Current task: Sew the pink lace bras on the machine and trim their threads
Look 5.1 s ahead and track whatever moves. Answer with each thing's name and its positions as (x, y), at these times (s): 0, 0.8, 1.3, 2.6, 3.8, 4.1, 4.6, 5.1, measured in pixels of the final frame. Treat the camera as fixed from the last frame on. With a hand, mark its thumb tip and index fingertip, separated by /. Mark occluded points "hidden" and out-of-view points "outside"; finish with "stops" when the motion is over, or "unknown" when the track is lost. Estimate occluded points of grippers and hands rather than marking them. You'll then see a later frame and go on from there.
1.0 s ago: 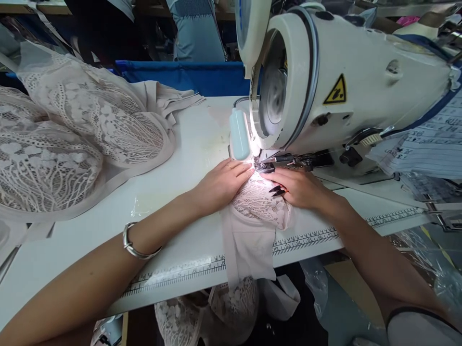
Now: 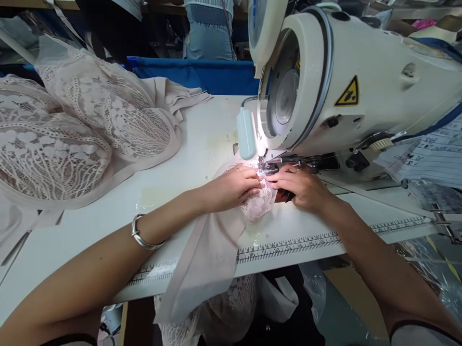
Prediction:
pink lace bra: (238, 192) (234, 184) (242, 181) (234, 173) (231, 162) (223, 161) stops
left hand: (260, 189)/(262, 192) (253, 194)/(264, 189) (248, 194)/(263, 191) (254, 186)/(253, 187) (249, 185)/(249, 191) (255, 188)/(257, 195) (256, 190)/(263, 193) (256, 190)/(261, 192)
right hand: (287, 184)/(266, 188) (285, 183)/(266, 187) (277, 188)/(265, 192) (276, 187)/(265, 193) (274, 189)/(264, 189) (268, 195)/(266, 196) (274, 188)/(264, 187) (280, 185)/(269, 192)

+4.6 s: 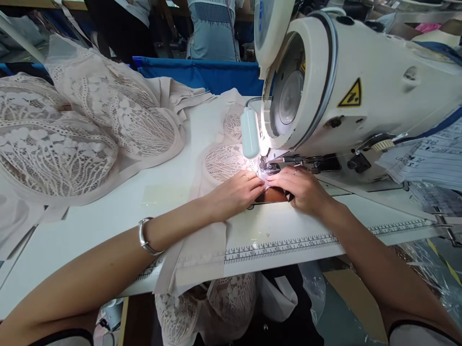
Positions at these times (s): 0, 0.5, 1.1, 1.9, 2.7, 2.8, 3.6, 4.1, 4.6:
pink lace bra: (230, 157) (229, 156) (227, 148) (221, 138) stops
pink lace bra: (96, 125) (96, 125) (96, 125) (96, 125) (248, 221) (252, 225) (258, 246) (250, 241) (251, 246)
black thread snips: (289, 196) (291, 196) (290, 194) (290, 192) hidden hidden (280, 240) (274, 250) (268, 261)
left hand: (258, 189)/(265, 192) (258, 189)/(262, 191) (247, 180)/(260, 182) (180, 161)/(172, 137) unknown
right hand: (276, 187)/(266, 186) (282, 185)/(271, 191) (292, 184)/(272, 189) (294, 187)/(273, 187) (267, 344)/outside (260, 342)/outside (261, 233)/(259, 241) (248, 239)/(258, 250) (244, 262)/(271, 269)

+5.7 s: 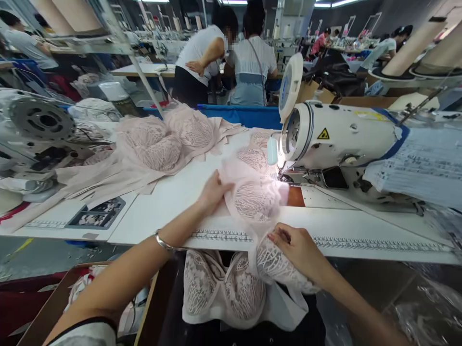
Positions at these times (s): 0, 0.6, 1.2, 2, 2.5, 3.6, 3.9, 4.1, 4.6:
pink lace bra: (263, 229) (302, 224) (291, 224) (290, 224) (290, 224) (285, 215) (283, 214) (283, 213) (284, 209)
black thread snips: (283, 235) (287, 212) (290, 196) (283, 201) (283, 201) (285, 195) (294, 216) (299, 211) (291, 202)
left hand: (235, 184)/(229, 172) (287, 224)/(295, 212) (281, 209)/(280, 192) (282, 208)/(281, 189) (281, 206)/(280, 188) (272, 197)/(275, 199) (278, 204)/(278, 206) stops
right hand: (270, 232)/(283, 246) (308, 199)/(307, 204) (287, 194)/(289, 197) (289, 195)/(280, 188) (287, 194)/(280, 188) (290, 190)/(283, 191) (288, 207)/(296, 216) (296, 207)/(294, 207) (300, 203)/(282, 189)

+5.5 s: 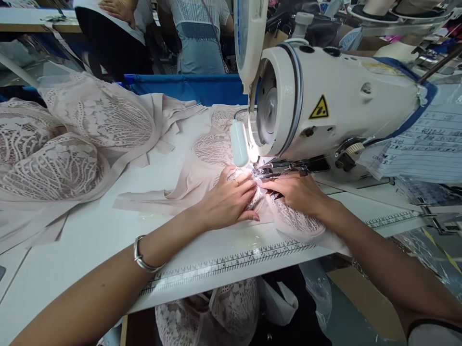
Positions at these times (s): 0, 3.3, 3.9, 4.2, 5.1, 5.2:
pink lace bra: (215, 147) (132, 125) (191, 297) (210, 296) outside outside
black thread snips: (276, 195) (202, 160) (246, 251) (269, 298) (311, 322) (310, 319)
left hand: (264, 217)/(258, 192) outside/(78, 79) (161, 325)/(175, 282) unknown
right hand: (280, 188)/(258, 185) (205, 140)/(203, 147) (206, 284)/(216, 279) (238, 309)/(253, 319) outside/(312, 328) outside/(311, 326)

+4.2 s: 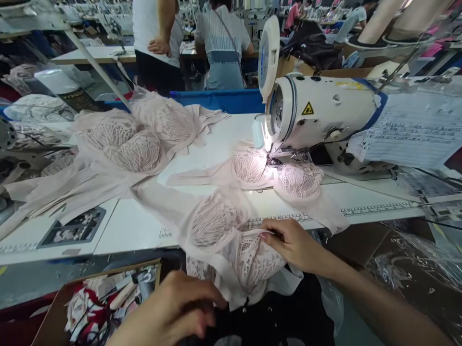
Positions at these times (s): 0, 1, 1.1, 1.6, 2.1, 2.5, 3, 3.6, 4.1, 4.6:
pink lace bra: (232, 240) (272, 323) (272, 326) (262, 326) (292, 288) (282, 276) (278, 282) (276, 274) (283, 290) (291, 282)
black thread snips: (274, 234) (304, 253) (304, 253) (306, 294) (317, 293) (306, 265) (337, 281) (323, 254) (335, 271) (331, 271)
left hand: (215, 314)/(228, 316) (240, 276)/(221, 281) (239, 277)/(221, 282) (265, 260)/(252, 265) (297, 301)/(290, 284) (279, 281)/(277, 283) (255, 267)/(254, 265) (249, 257)/(249, 257) (276, 301)/(271, 275) (289, 272)/(283, 286)
right hand: (254, 236)/(263, 247) (294, 267)/(306, 266) (298, 268)/(306, 266) (310, 334)/(300, 312) (288, 292)/(291, 299) (297, 265)/(285, 268) (317, 277)/(312, 284) (301, 251)/(303, 250) (308, 276)/(315, 283) (302, 273)/(312, 268)

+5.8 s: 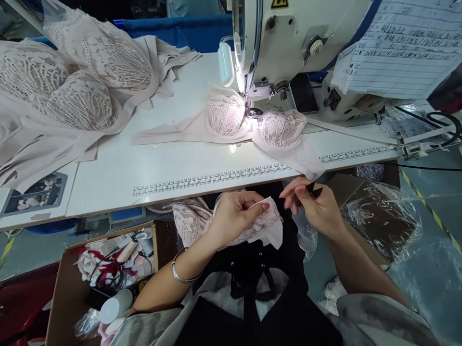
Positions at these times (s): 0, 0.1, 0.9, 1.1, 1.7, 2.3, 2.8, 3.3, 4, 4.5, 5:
pink lace bra: (261, 221) (261, 221) (265, 223) (267, 217) (255, 213) (248, 210) (252, 212) (270, 213) (271, 213) stops
black thread snips: (310, 192) (306, 193) (299, 199) (326, 203) (345, 198) (321, 182) (344, 184) (300, 203) (302, 201) hidden hidden
left hand: (270, 202)/(266, 212) (270, 201)/(267, 210) (266, 206)/(270, 211) (246, 210)/(247, 212) (219, 203)/(218, 204) (220, 203)/(218, 202) (226, 206)/(223, 206) (272, 203)/(271, 218) (277, 203)/(274, 211) (281, 202)/(279, 207) (276, 205)/(280, 209)
right hand: (293, 184)/(282, 198) (293, 188)/(284, 199) (272, 195)/(277, 202) (297, 197)/(294, 202) (309, 193)/(311, 189) (293, 184)/(296, 186) (318, 191)/(321, 191) (274, 205)/(277, 211) (276, 198)/(281, 203) (298, 186)/(286, 198) (274, 202)/(279, 203)

